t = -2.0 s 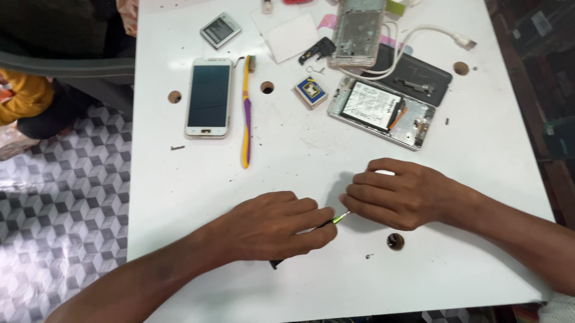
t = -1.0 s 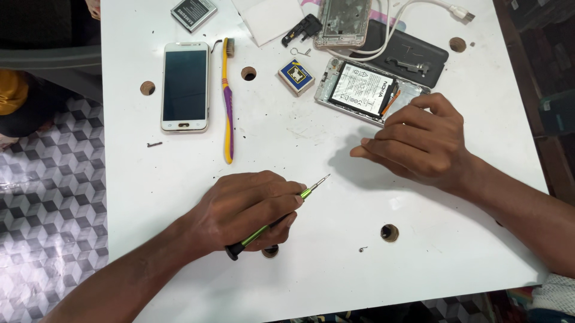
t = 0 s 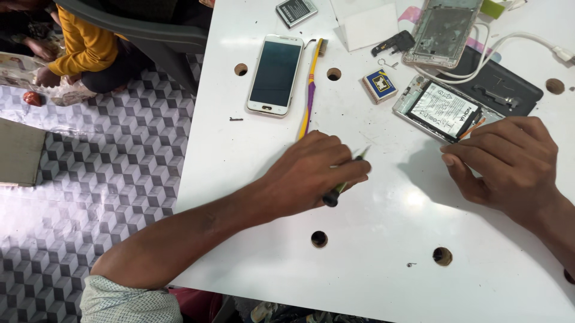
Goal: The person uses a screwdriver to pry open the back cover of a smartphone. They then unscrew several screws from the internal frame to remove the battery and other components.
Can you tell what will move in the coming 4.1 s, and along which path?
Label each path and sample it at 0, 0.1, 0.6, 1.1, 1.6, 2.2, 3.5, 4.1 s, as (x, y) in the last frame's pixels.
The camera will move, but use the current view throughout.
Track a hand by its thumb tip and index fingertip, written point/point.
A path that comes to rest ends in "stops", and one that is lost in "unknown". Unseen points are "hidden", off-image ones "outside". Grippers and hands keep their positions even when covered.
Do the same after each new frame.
green and black precision screwdriver: (346, 178) (350, 176) (354, 191) (362, 241) (355, 227) (344, 214) (291, 120) (354, 147)
white smartphone: (275, 74) (275, 74) (275, 74) (275, 74) (270, 70) (269, 88) (394, 155) (390, 154)
left hand: (354, 183)/(359, 173) (345, 181)/(367, 172) (371, 202)/(372, 186) (366, 234)/(379, 242) (353, 218)/(367, 225) (350, 210)/(360, 210) (313, 105)/(310, 93) (369, 197)/(381, 133)
right hand: (450, 151)/(456, 154) (451, 154)/(456, 156) (446, 155)/(450, 153) (330, 99)/(276, 107) (286, 106)/(247, 98) (287, 105)/(243, 82) (402, 189)/(416, 126) (408, 188)/(417, 121)

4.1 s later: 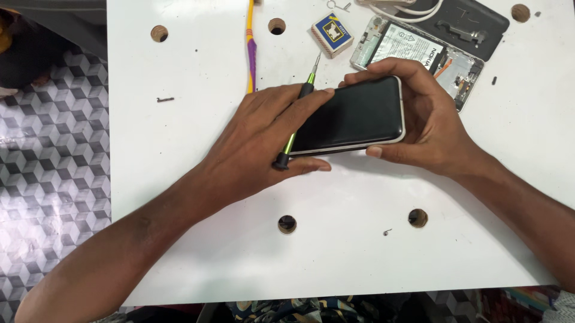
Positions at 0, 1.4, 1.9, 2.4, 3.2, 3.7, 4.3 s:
green and black precision screwdriver: (298, 115) (276, 96) (298, 109) (299, 105) (269, 108) (284, 131) (291, 128)
white smartphone: (343, 117) (337, 100) (339, 118) (339, 117) (347, 132) (341, 139) (322, 146)
black phone back cover: (343, 115) (334, 85) (339, 116) (339, 117) (348, 132) (341, 139) (322, 145)
left hand: (324, 172)/(327, 94) (315, 139)/(308, 80) (321, 161)/(322, 93) (318, 160)/(322, 87) (309, 141)/(297, 81) (316, 146)/(308, 126) (309, 137)/(312, 108)
right hand: (368, 155)/(370, 73) (369, 140)/(379, 56) (391, 99)/(372, 65) (376, 120)/(369, 68) (377, 149)/(355, 131) (365, 165)/(346, 126) (369, 153)/(370, 110)

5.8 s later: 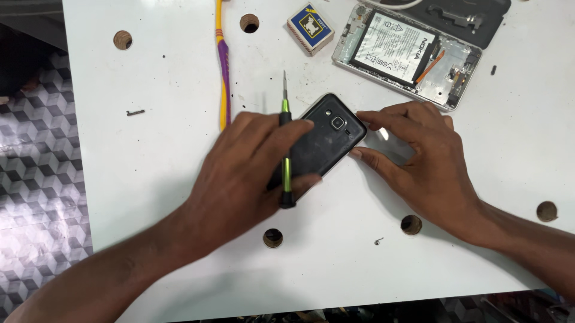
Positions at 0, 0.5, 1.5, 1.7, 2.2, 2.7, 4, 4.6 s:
green and black precision screwdriver: (287, 144) (294, 156) (299, 172) (299, 173) (267, 155) (273, 160) (221, 114) (186, 93)
black phone back cover: (314, 146) (316, 145) (315, 143) (316, 143) (314, 145) (312, 145) (292, 84) (268, 29)
left hand: (313, 181)/(304, 123) (308, 187)/(310, 135) (311, 185)/(308, 150) (311, 186)/(308, 152) (290, 204)/(287, 135) (279, 210)/(290, 144) (237, 118)/(240, 98) (216, 94)/(214, 65)
right hand: (357, 160)/(360, 117) (355, 161)/(358, 120) (348, 167)/(358, 120) (347, 168)/(358, 121) (350, 167)/(359, 120) stops

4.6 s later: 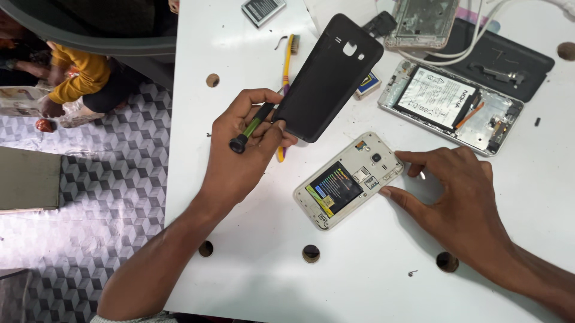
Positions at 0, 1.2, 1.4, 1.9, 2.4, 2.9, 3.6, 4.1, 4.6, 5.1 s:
green and black precision screwdriver: (257, 121) (278, 184) (282, 185) (201, 89) (209, 91) (211, 88) (299, 170) (301, 169) (299, 167) (319, 179)
black phone back cover: (329, 79) (351, 146) (355, 144) (249, 25) (236, 53) (241, 62) stops
left hand: (280, 124)/(281, 102) (292, 179)/(289, 144) (298, 179)/(303, 183) (225, 69)/(220, 65) (228, 81)/(219, 70) (235, 86)/(220, 65) (315, 169)/(326, 151) (320, 171)/(326, 164) (323, 172)/(325, 166) (331, 185)/(343, 164)
right hand: (389, 199)/(398, 159) (389, 199)/(404, 169) (390, 197)/(406, 169) (389, 197)/(398, 159) (389, 198)/(397, 159) (390, 197)/(398, 159) (385, 203)/(394, 163) stops

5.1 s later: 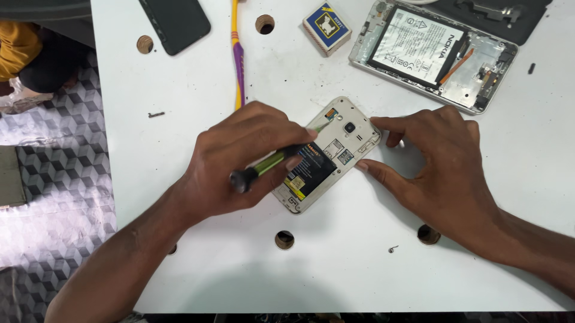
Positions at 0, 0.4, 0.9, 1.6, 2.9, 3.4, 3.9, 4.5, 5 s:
green and black precision screwdriver: (283, 155) (292, 153) (291, 158) (293, 159) (295, 158) (296, 159) (291, 157) (294, 166) (298, 173)
left hand: (299, 160)/(309, 135) (302, 165)/(317, 136) (303, 169)/(317, 141) (305, 170)/(321, 139) (308, 171)/(323, 141) (309, 170)/(321, 141) (304, 169)/(315, 139) (302, 170)/(315, 146) (309, 182)/(322, 156)

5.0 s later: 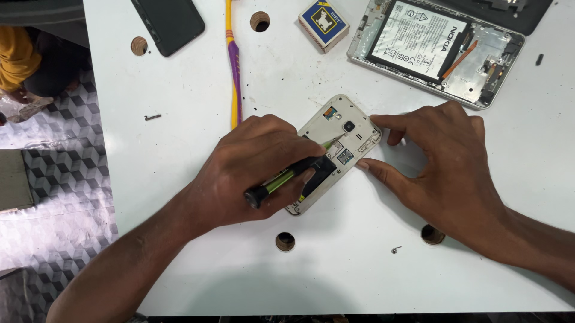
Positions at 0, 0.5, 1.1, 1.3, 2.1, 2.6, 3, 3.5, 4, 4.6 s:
green and black precision screwdriver: (296, 170) (303, 196) (289, 204) (288, 204) (278, 182) (254, 124) (256, 126) (249, 121) (262, 136) (279, 141)
white smartphone: (325, 154) (326, 152) (326, 153) (326, 153) (327, 154) (323, 158) (329, 157) (362, 147) (355, 150) (354, 151)
left hand: (307, 179)/(319, 152) (312, 191)/(320, 177) (307, 196)/(311, 185) (306, 194)/(310, 187) (309, 189)/(301, 167) (286, 129)/(259, 65) (286, 137)/(242, 60) (276, 132)/(219, 44) (281, 146)/(225, 97) (291, 151)/(254, 121)
right hand: (367, 175)/(375, 125) (366, 175)/(375, 126) (367, 176)/(376, 128) (367, 176)/(375, 128) (367, 177)/(375, 129) (367, 185)/(363, 105) (369, 184)/(339, 122) (410, 162)/(374, 109) (379, 194)/(355, 124) (379, 202)/(349, 134)

